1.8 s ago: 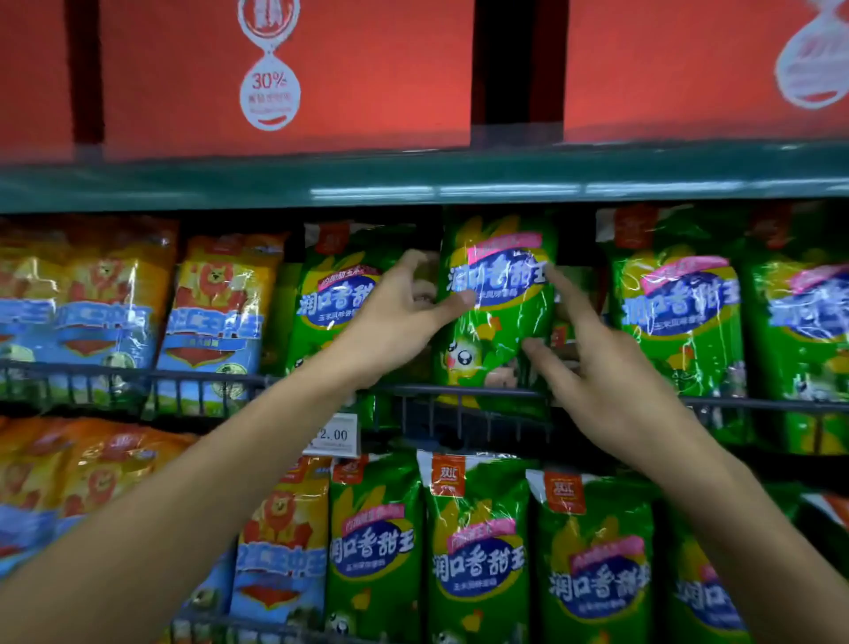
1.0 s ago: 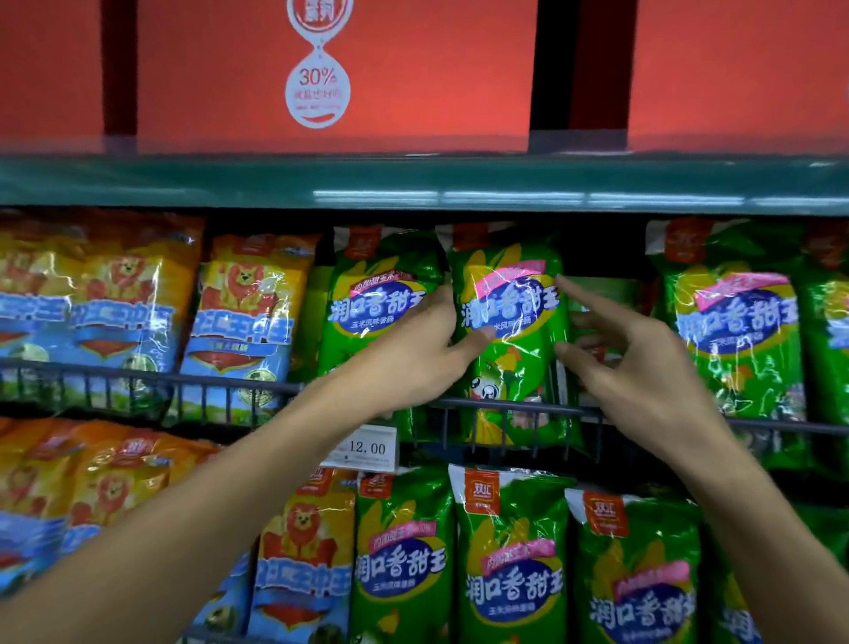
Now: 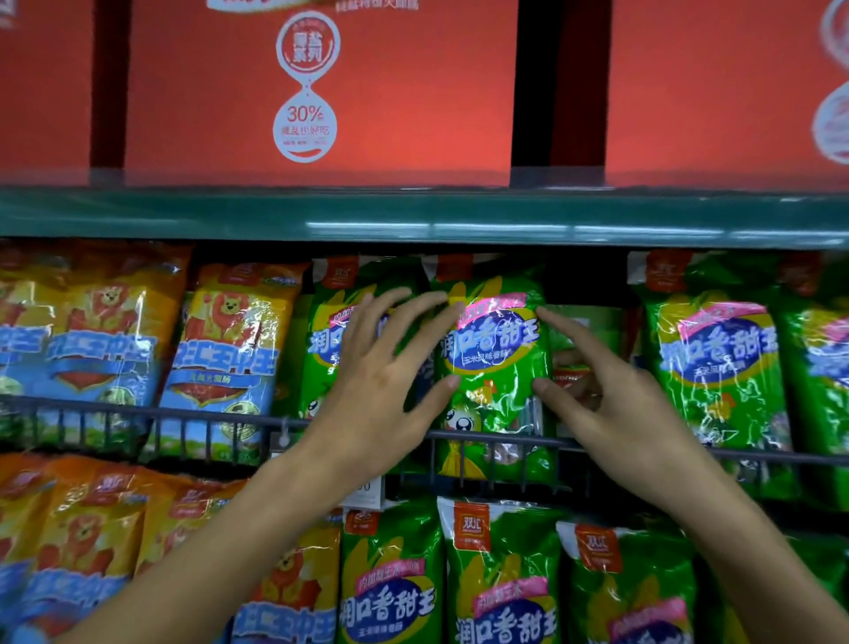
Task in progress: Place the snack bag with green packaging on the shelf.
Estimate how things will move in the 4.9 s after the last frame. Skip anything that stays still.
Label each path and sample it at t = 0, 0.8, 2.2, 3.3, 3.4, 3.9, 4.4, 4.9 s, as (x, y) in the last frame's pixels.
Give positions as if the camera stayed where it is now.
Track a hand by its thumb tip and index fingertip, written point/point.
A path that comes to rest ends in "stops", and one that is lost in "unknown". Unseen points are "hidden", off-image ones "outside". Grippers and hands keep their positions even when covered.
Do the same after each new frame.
green corn sausage bag: (719, 374) (719, 374) (720, 372) (629, 366) (633, 367) (646, 372) stops
left hand: (459, 369)/(454, 301) (430, 364)/(431, 292) (686, 385)/(615, 322) (609, 368)/(545, 289) (619, 370)/(553, 280) (605, 376)/(599, 310) (597, 374)/(582, 304) (612, 382)/(609, 306)
right hand: (532, 385)/(540, 302) (479, 358)/(492, 295) (786, 414)/(806, 338) (681, 404)/(691, 315) (676, 404)/(690, 310) (690, 415)/(704, 309) (644, 377)/(641, 297) (669, 370)/(664, 302)

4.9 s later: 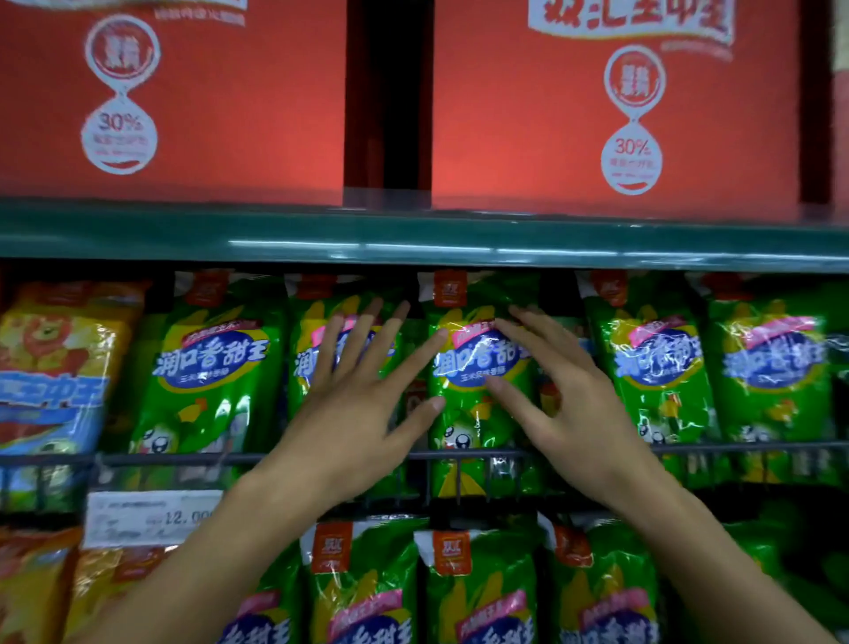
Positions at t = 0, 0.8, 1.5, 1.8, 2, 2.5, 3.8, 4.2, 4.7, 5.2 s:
green corn sausage bag: (655, 378) (655, 373) (611, 373) (607, 375) (618, 380) stops
left hand: (441, 394)/(445, 321) (657, 384)/(588, 330) (594, 383)/(533, 305) (595, 380)/(562, 299) (589, 392)/(574, 317) (597, 431)/(594, 343) (542, 392)/(537, 340) (558, 392)/(551, 309) (563, 372)/(553, 301) (573, 409)/(580, 347)
right hand: (492, 379)/(495, 316) (706, 430)/(701, 370) (659, 404)/(680, 315) (638, 405)/(658, 309) (646, 414)/(666, 312) (641, 411)/(663, 315) (662, 402)/(679, 314) (660, 405)/(678, 315) (662, 402)/(666, 317) (664, 406)/(666, 321)

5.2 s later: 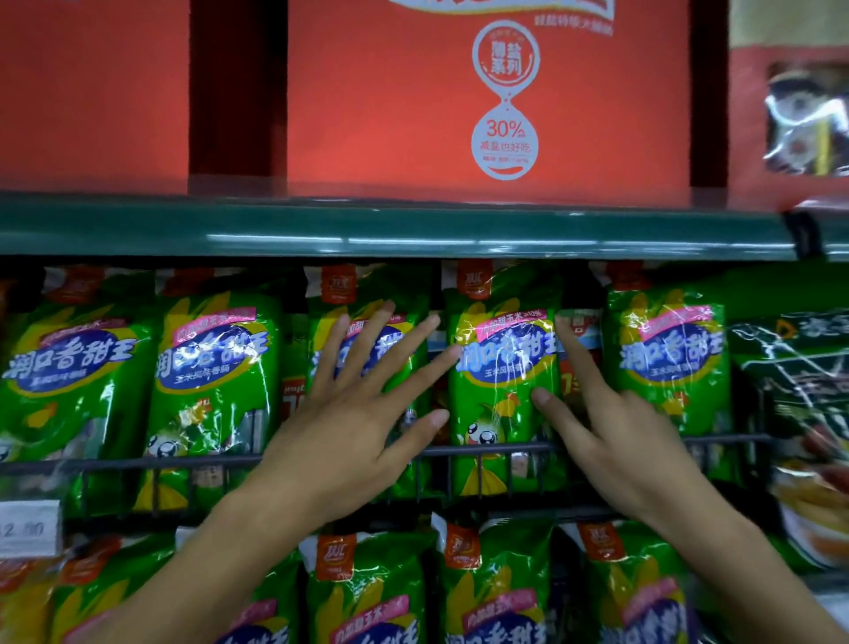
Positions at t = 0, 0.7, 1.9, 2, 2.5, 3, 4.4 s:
green corn sausage bag: (670, 372) (661, 364) (643, 372) (641, 370) (639, 370) (639, 386) (639, 386)
left hand: (442, 407)/(458, 341) (646, 372)/(592, 331) (647, 401)/(650, 325) (656, 394)/(651, 319) (654, 404)/(649, 335) outside/(648, 593) outside/(617, 633)
right hand: (539, 402)/(554, 313) (704, 384)/(708, 333) (672, 397)/(667, 327) (675, 384)/(661, 315) (677, 390)/(680, 324) outside/(753, 592) outside/(680, 615)

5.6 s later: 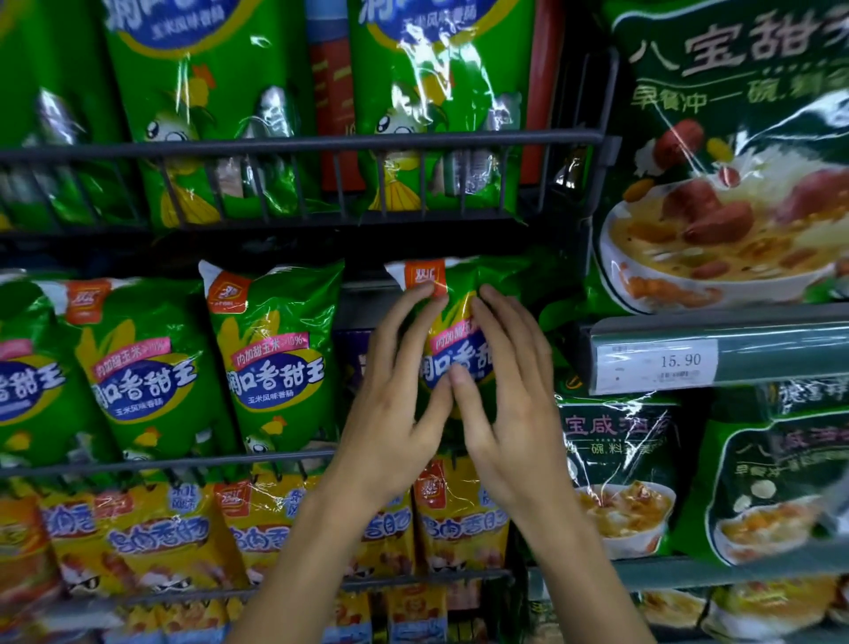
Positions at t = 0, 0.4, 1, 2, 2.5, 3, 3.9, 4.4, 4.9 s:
small green corn sausage bag: (276, 365) (276, 365) (276, 365) (299, 349) (332, 342) (315, 367) (328, 360) (331, 365) (323, 359)
left hand: (452, 365)/(440, 297) (422, 392)/(393, 345) (439, 401)/(410, 431) (240, 434)/(215, 355) (276, 409)/(263, 352) (287, 429)/(285, 384) (287, 423)/(286, 363) (289, 412)/(289, 366) (343, 377)/(325, 296)
right hand: (462, 362)/(483, 302) (494, 410)/(540, 356) (485, 411)/(517, 372) (303, 384)/(329, 348) (338, 380)/(363, 348) (330, 408)/(352, 355) (339, 400)/(366, 362) (342, 405)/(375, 362) (389, 364)/(425, 296)

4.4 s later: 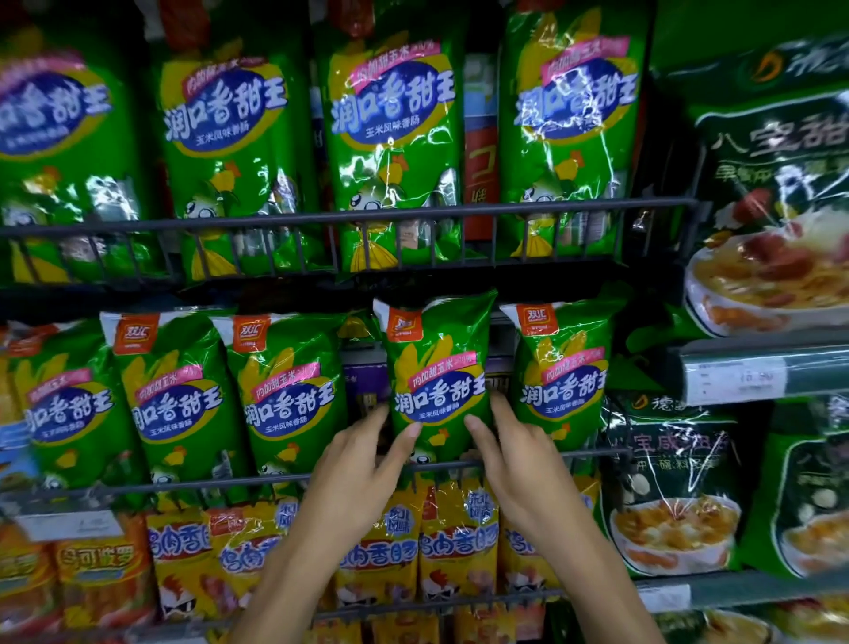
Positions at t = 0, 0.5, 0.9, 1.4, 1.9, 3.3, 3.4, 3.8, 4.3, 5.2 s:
small green corn sausage bag: (288, 402) (288, 402) (288, 402) (290, 400) (318, 392) (308, 397) stops
small green corn sausage bag: (176, 402) (176, 402) (176, 402) (176, 402) (176, 402) (176, 402) (176, 402) (176, 402) (176, 402) (202, 400)
left hand: (421, 427)/(398, 390) (463, 396)/(451, 327) (426, 417)/(407, 346) (239, 477)/(203, 407) (264, 468)/(248, 397) (327, 417)/(324, 346) (334, 415)/(328, 342) (306, 425)/(301, 358) (112, 490)/(105, 413) (141, 496)/(132, 415)
right hand: (466, 420)/(477, 385) (506, 384)/(533, 326) (497, 411)/(520, 353) (299, 442)/(349, 387) (323, 420)/(366, 397) (378, 387)/(402, 331) (384, 389)/(408, 331) (369, 406)/(395, 348) (171, 471)/(218, 402) (200, 445)/(256, 398)

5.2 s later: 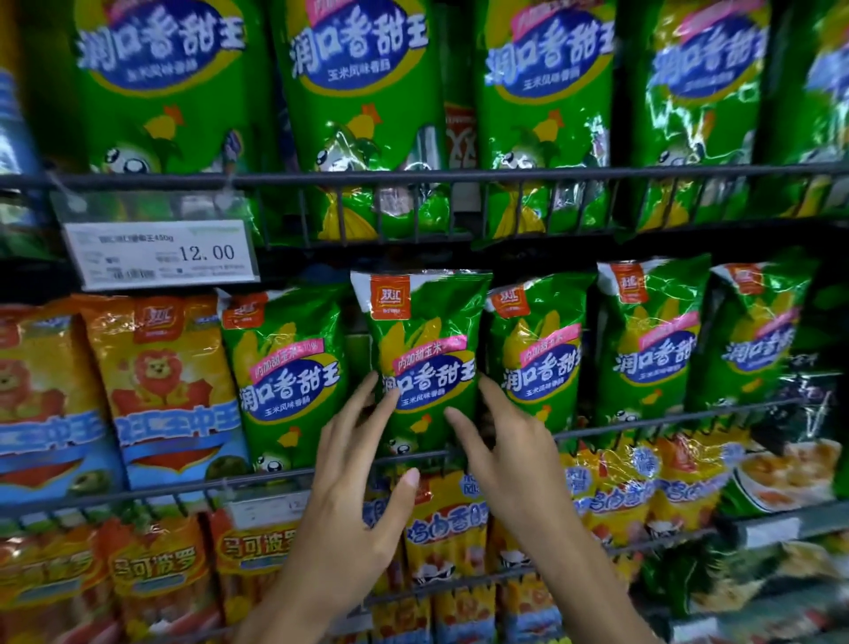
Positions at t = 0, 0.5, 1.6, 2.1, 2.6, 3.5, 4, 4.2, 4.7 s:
small green corn sausage bag: (289, 382) (289, 382) (289, 382) (292, 380) (309, 379) (310, 375) (307, 376) (307, 377) (302, 364)
left hand: (421, 465)/(401, 383) (467, 378)/(450, 307) (301, 465)/(277, 399) (268, 482)/(251, 400) (285, 489)/(272, 404) (360, 392)/(341, 321) (317, 443)/(288, 369) (308, 477)/(276, 394) (288, 459)/(269, 383)
right hand: (447, 412)/(468, 366) (491, 348)/(502, 294) (359, 471)/(363, 399) (302, 431)/(354, 376) (323, 424)/(359, 376) (380, 368)/(408, 304) (346, 438)/(376, 369) (317, 453)/(368, 373) (340, 405)/(362, 356)

